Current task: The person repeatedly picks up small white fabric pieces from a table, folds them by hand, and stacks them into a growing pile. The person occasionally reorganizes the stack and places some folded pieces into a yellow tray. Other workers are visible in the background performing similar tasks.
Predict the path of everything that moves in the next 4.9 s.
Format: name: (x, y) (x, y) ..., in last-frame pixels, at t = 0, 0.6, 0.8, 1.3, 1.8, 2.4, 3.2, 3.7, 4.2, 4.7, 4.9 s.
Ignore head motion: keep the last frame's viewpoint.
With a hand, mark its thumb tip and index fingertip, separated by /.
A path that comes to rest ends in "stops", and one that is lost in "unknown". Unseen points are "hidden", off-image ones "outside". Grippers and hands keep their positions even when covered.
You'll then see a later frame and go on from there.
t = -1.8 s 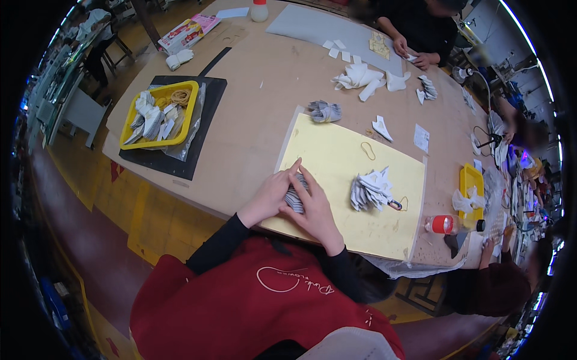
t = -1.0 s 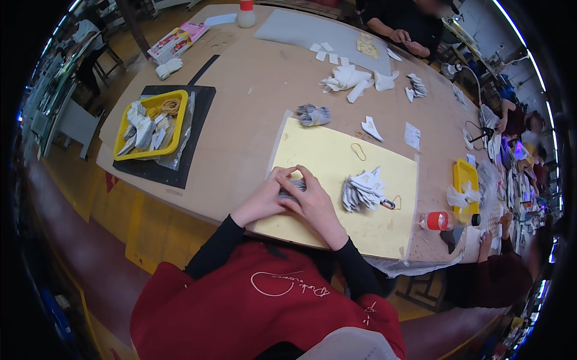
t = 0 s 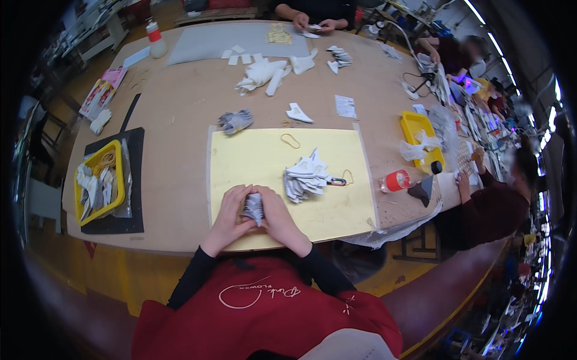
stack of grey-white fabric pieces: (253, 208) (269, 201) (272, 199) (261, 207) (269, 205) (271, 208) (271, 219) (272, 216) stops
left hand: (257, 222)/(248, 184) (254, 225)/(237, 176) (262, 229)/(250, 176) (241, 233)/(241, 178) (247, 223)/(239, 182) (238, 210)/(242, 198) (233, 215)/(239, 210) (234, 213)/(239, 204) (243, 221)/(246, 208) (247, 226)/(246, 207) (249, 226)/(246, 207)
right hand: (252, 219)/(255, 189) (250, 218)/(254, 194) (252, 214)/(256, 187) (238, 234)/(243, 178) (243, 228)/(246, 187) (265, 236)/(246, 206) (274, 254)/(249, 209) (276, 251)/(255, 227) (277, 248)/(252, 224) stops

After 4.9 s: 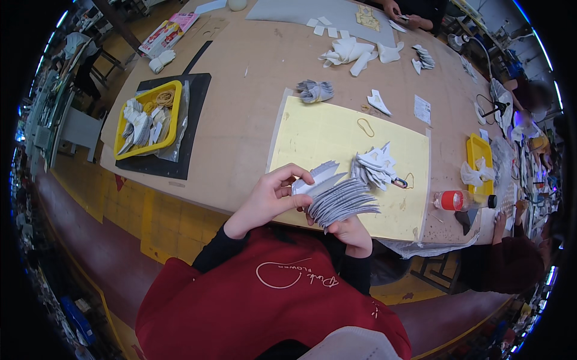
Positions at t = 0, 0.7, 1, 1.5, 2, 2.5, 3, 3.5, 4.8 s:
left hand: (309, 203)/(311, 182) (302, 184)/(304, 180) (301, 184)/(307, 184) (306, 199)/(311, 191) (303, 197)/(309, 195) (307, 202)/(310, 195) (315, 219)/(317, 201) (314, 224)/(317, 205) (310, 212)/(316, 208)
right hand: (333, 230)/(309, 204) (309, 221)/(304, 202) (311, 223)/(306, 207) (321, 234)/(306, 207) (317, 232)/(308, 212) (321, 229)/(307, 208) (320, 232)/(307, 212) (329, 238)/(307, 218) (323, 230)/(307, 203)

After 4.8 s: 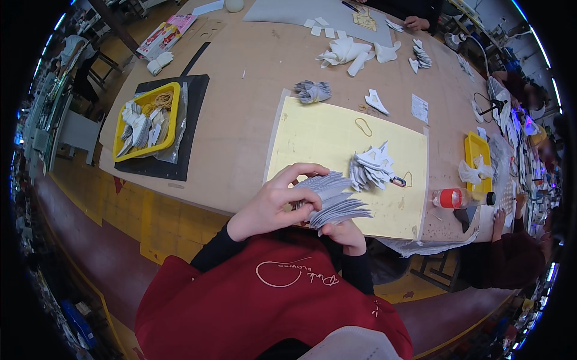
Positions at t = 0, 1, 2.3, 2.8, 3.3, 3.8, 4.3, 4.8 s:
stack of grey-white fabric pieces: (330, 198) (326, 192) (314, 180) (303, 169) (306, 173) (310, 175) (303, 180) (295, 184)
left hand: (310, 211)/(316, 207) (307, 204)/(312, 206) (300, 200)/(301, 182) (321, 182)/(306, 150) (320, 176)/(313, 163) (304, 190)/(305, 162) (309, 194)/(300, 163) (297, 200)/(297, 165)
right hand: (323, 229)/(307, 202) (309, 225)/(307, 194) (296, 201)/(294, 191) (295, 185)/(305, 152) (300, 193)/(309, 163) (307, 191)/(312, 156) (303, 171)/(308, 149) (295, 178)/(305, 153)

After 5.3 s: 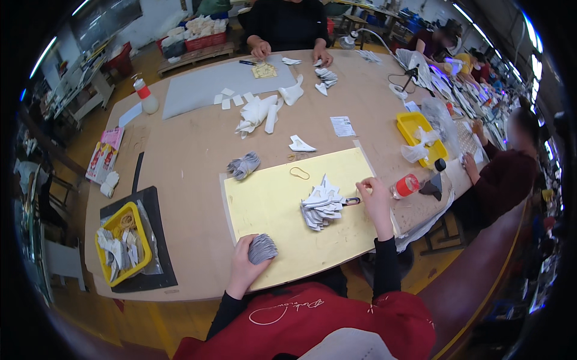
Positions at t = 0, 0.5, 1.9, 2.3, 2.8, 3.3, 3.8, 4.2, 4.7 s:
stack of grey-white fabric pieces: (261, 248) (251, 248) (263, 233) (262, 238) (268, 256) (270, 264) (275, 268) (276, 263) (276, 257)
tan rubber band: (360, 189) (375, 182) (295, 237) (280, 230) (291, 236) (274, 252) (275, 255) (276, 257) (271, 257)
left hand: (270, 258)/(256, 238) (254, 256)/(248, 233) (268, 239)/(262, 219) (262, 249)/(260, 221) (269, 271)/(265, 239) (269, 277)/(259, 248) (279, 269)/(267, 246) (275, 265)/(276, 248) (262, 262)/(274, 238)
right hand: (360, 186)/(363, 183) (372, 182)/(372, 183) (338, 226)/(332, 240) (308, 206)/(293, 202) (322, 200)/(318, 204) (281, 270)/(258, 239) (274, 282)/(266, 261) (278, 272)/(269, 254) (295, 243)/(278, 217)

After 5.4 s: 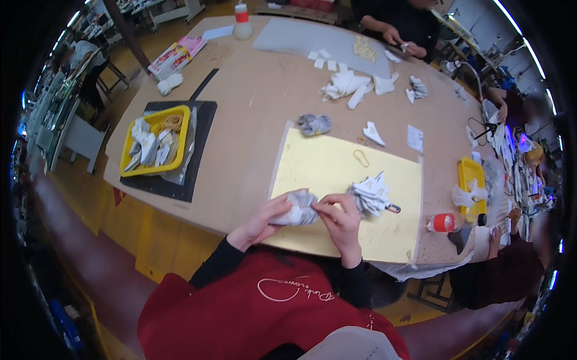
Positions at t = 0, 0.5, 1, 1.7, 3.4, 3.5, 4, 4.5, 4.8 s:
stack of grey-white fabric pieces: (297, 208) (298, 197) (175, 137) hidden (159, 147) stops
pile of white fabric pieces: (370, 194) (370, 194) (370, 194) (370, 194) (339, 213) (340, 214) (338, 212) (338, 211) (337, 216)
left hand: (289, 202)/(305, 195) (284, 190)/(299, 189) (165, 137)/(165, 135) (127, 167)/(164, 154) (322, 206)/(322, 198) (338, 209)/(339, 201) (332, 212)/(335, 203) (316, 185)/(321, 183) (344, 206)/(346, 199)
right hand: (315, 210)/(316, 204) (319, 208)/(319, 203) (359, 209)/(356, 205) (393, 215)/(393, 209) (355, 205)/(361, 194) (355, 206)/(359, 197) (354, 207)/(354, 195) (368, 205)/(370, 192) (355, 211)/(356, 201)

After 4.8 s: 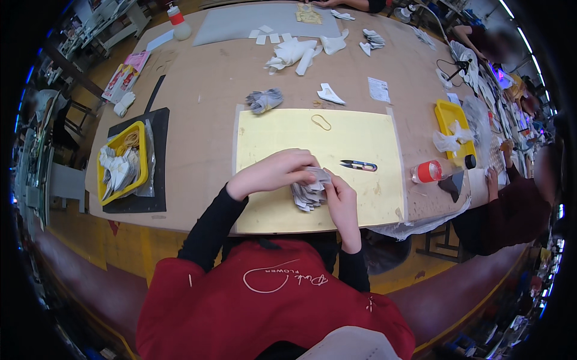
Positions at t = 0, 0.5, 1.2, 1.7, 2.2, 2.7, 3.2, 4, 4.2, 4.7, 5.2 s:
pile of white fabric pieces: (310, 189) (304, 188) (290, 181) (288, 184) (286, 181) (273, 181) (274, 184) (261, 176) (261, 169) (260, 173) (265, 180)
left hand: (311, 177)/(313, 170) (300, 185)/(312, 169) (286, 193)/(289, 168) (286, 195)/(285, 167) (283, 196)/(283, 163) (279, 194)/(274, 165) (279, 195)/(270, 162) (273, 186)/(264, 160) (268, 179)/(255, 154) (264, 184)/(257, 155) (266, 193)/(259, 160)
right hand: (327, 180)/(327, 169) (310, 209)/(316, 196) (290, 186)/(306, 162) (279, 192)/(300, 161) (280, 187)/(305, 159) (286, 185)/(302, 160) (276, 192)/(300, 160) (292, 188)/(289, 178) (302, 185)/(301, 178) (270, 190)/(271, 178) (253, 199)/(278, 161)

